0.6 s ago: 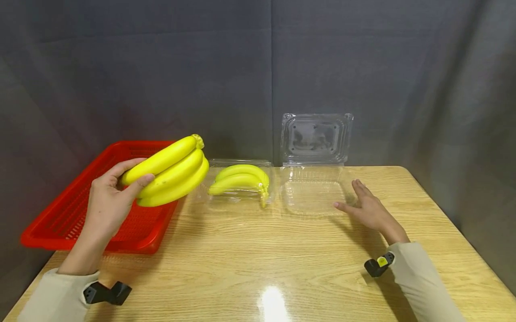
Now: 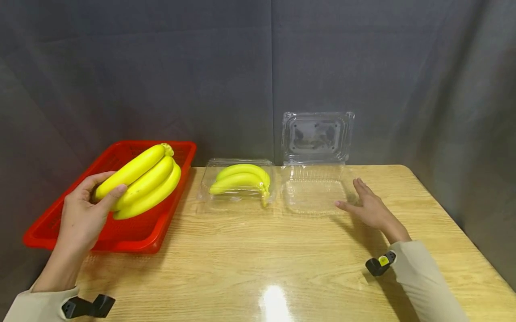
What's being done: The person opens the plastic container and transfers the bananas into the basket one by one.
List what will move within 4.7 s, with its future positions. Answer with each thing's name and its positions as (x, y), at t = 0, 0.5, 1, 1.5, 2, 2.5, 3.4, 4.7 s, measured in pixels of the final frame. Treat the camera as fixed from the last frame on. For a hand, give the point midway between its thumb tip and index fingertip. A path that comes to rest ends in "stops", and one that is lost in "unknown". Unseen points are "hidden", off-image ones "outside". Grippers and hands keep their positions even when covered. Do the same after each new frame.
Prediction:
bunch of three yellow bananas: (140, 182) (128, 188) (120, 194) (123, 200) (128, 205) (132, 211) (136, 216) (134, 217)
left hand: (130, 179) (121, 185) (117, 190) (120, 194) (125, 198) (133, 203) (140, 209) (137, 213)

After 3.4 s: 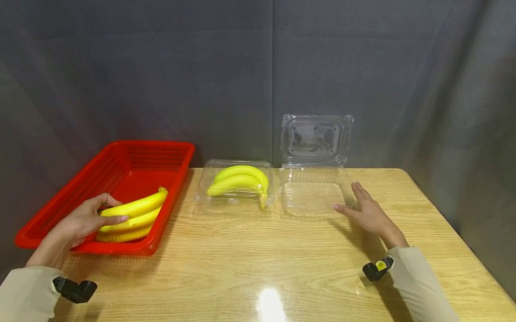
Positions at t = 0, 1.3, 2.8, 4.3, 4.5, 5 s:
bunch of three yellow bananas: (132, 217) (131, 219) (120, 221) stops
left hand: (136, 210) (133, 214) (136, 179) (190, 186) (196, 188) (204, 192)

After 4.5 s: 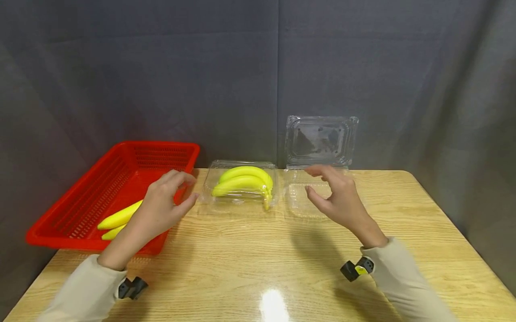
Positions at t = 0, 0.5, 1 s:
left hand: (201, 188) (209, 192) (213, 196)
right hand: (305, 178) (295, 185) (290, 189)

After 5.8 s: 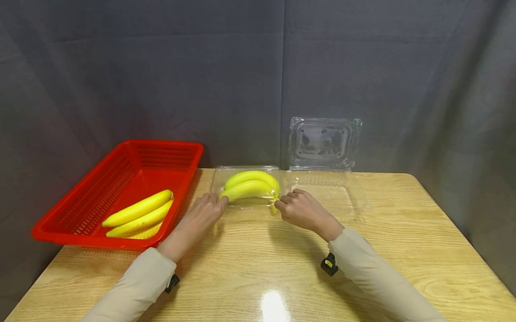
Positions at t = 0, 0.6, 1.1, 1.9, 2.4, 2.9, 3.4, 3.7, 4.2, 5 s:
left hand: (219, 202) (221, 204) (224, 202) (223, 197) (220, 198) (220, 198) (222, 196) (222, 196) (220, 194) (221, 186)
right hand: (286, 205) (285, 205) (279, 204) (280, 201) (283, 204) (282, 202) (281, 199) (280, 196) (278, 193) (283, 185)

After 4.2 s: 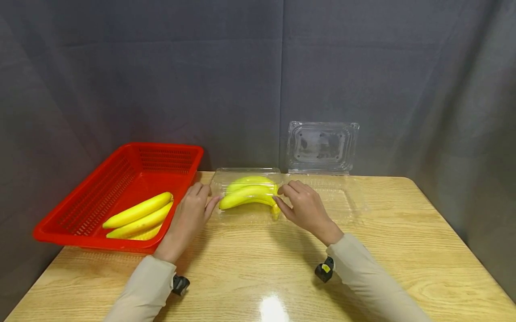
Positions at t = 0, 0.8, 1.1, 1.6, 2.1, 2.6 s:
left hand: (220, 196) (220, 188) (219, 186) (218, 180) (218, 173) (220, 167)
right hand: (277, 195) (282, 187) (282, 186) (281, 182) (280, 178) (282, 171)

